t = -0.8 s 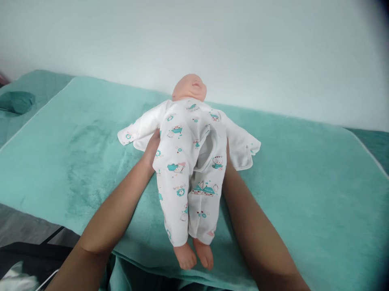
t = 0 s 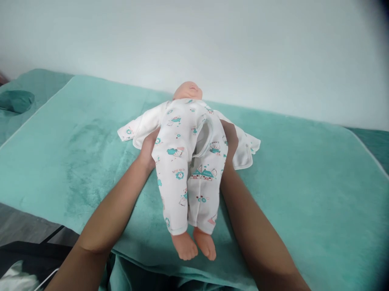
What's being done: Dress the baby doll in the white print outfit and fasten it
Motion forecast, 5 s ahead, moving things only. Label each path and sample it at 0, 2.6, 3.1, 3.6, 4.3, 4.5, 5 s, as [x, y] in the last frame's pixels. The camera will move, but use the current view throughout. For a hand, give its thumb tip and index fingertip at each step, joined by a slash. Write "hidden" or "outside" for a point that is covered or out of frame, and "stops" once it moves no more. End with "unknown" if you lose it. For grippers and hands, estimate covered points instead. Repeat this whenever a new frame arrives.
baby doll: [190, 131] hidden hidden [187, 144] stops
white print baby shirt: [189, 115] [187, 125] [187, 127] [188, 129] stops
white print baby pants: [190, 162] hidden hidden [188, 176] stops
left hand: [167, 130]/[173, 130] [169, 163]/[172, 159] [166, 163]/[165, 165] [163, 170]/[163, 174] [139, 154]/[137, 149] [139, 148]/[133, 140] [139, 149]/[140, 145]

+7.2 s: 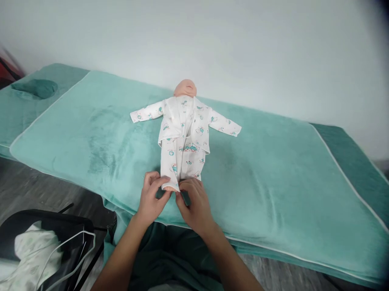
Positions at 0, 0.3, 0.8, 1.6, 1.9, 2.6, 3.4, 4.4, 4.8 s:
left hand: [169, 186]/[169, 179] [167, 188]/[167, 183] [156, 193]/[160, 186] [195, 187]/[197, 176] [199, 192]/[196, 186] [188, 191]/[191, 192] [182, 192]/[189, 186] [175, 186]/[177, 182] [170, 188]/[175, 183]
right hand: [179, 191]/[178, 193] [177, 190]/[175, 189] [179, 196]/[175, 193] [201, 184]/[199, 184] [202, 189]/[202, 190] [200, 194]/[201, 195] [196, 196]/[199, 197] [187, 195]/[191, 184] [189, 185]/[189, 175]

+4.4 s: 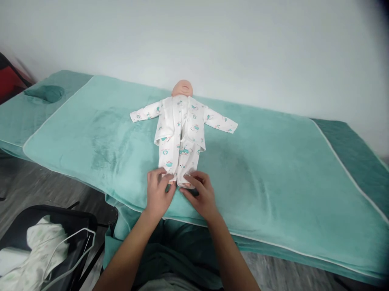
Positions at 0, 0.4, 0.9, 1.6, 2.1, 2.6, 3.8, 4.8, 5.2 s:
left hand: [171, 180]/[173, 176] [166, 182]/[171, 177] [166, 188]/[174, 183] [178, 105]/[180, 104] [183, 95]/[183, 97] [183, 90]/[184, 91] [185, 90]/[183, 95] [182, 97]/[186, 93] [181, 100]/[185, 97]
right hand: [183, 188]/[185, 177] [185, 179]/[185, 170] [192, 184]/[187, 175] [187, 98]/[192, 102] [192, 92]/[191, 96] [191, 91]/[191, 93] [186, 94]/[183, 96] [186, 98]/[185, 94] [187, 98]/[185, 95]

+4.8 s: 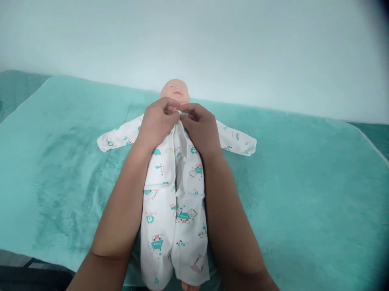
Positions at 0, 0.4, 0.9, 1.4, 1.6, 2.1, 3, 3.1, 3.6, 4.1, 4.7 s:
left hand: [174, 115]/[181, 107] [172, 119]/[179, 115] [174, 120]/[181, 112] [173, 116]/[180, 111] [175, 114]/[183, 109] [175, 118]/[179, 117] [174, 117]/[179, 112] [173, 117]/[179, 112] [176, 117]/[179, 116] stops

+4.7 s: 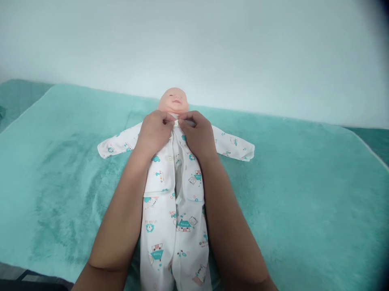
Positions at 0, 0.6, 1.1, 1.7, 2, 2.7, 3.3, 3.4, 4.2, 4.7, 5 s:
white print baby shirt: [176, 154] [175, 153] [175, 154] [176, 153] [174, 155] [166, 156] stops
left hand: [171, 123]/[176, 123] [171, 121]/[174, 124] [175, 124]/[170, 131] [170, 114]/[171, 123] [168, 121]/[169, 132] [163, 143]/[166, 146] [169, 145]/[171, 146] [169, 146]/[171, 146] [171, 146]/[172, 145] [169, 146]/[169, 146] [167, 146]/[167, 144]
right hand: [182, 121]/[180, 121] [182, 122]/[177, 121] [181, 122]/[179, 122] [190, 123]/[183, 120] [178, 126]/[185, 133] [178, 142]/[180, 148] [178, 140]/[178, 144] [178, 141]/[177, 144] [176, 145]/[176, 144] [175, 149]/[177, 142] [176, 151]/[177, 141]

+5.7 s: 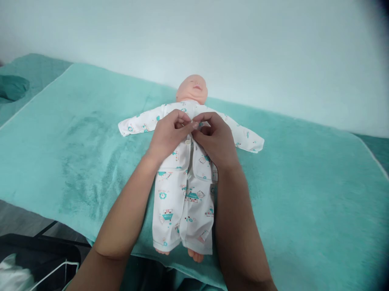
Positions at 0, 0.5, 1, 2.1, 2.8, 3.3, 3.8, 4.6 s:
left hand: [194, 125]/[190, 124] [187, 126]/[192, 124] [188, 134]/[187, 139] [189, 142]/[187, 142] [191, 140]/[189, 140] [192, 141]/[188, 142] [189, 143]/[187, 141] [187, 143]/[188, 141]
right hand: [194, 132]/[194, 123] [197, 131]/[197, 121] [191, 131]/[206, 144] [192, 133]/[197, 144] [192, 132]/[195, 148] [184, 150]/[192, 144] [184, 150]/[191, 142] [189, 142]/[192, 139]

